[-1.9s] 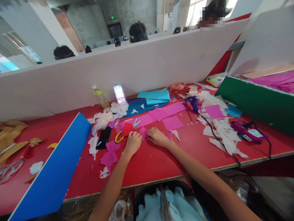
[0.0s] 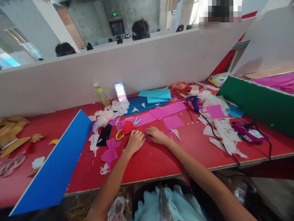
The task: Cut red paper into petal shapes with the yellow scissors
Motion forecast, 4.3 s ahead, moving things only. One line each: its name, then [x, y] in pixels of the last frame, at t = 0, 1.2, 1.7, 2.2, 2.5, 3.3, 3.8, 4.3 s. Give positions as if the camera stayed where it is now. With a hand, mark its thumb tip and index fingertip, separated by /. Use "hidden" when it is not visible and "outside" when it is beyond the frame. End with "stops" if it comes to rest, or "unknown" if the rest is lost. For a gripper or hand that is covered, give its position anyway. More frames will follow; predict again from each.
right hand: [147, 137]/[146, 137] [151, 135]/[150, 135] [151, 134]/[151, 135] [150, 135]/[148, 136] [150, 137]/[148, 137] [150, 134]/[150, 136] [152, 133]/[152, 135] [153, 132]/[153, 133]

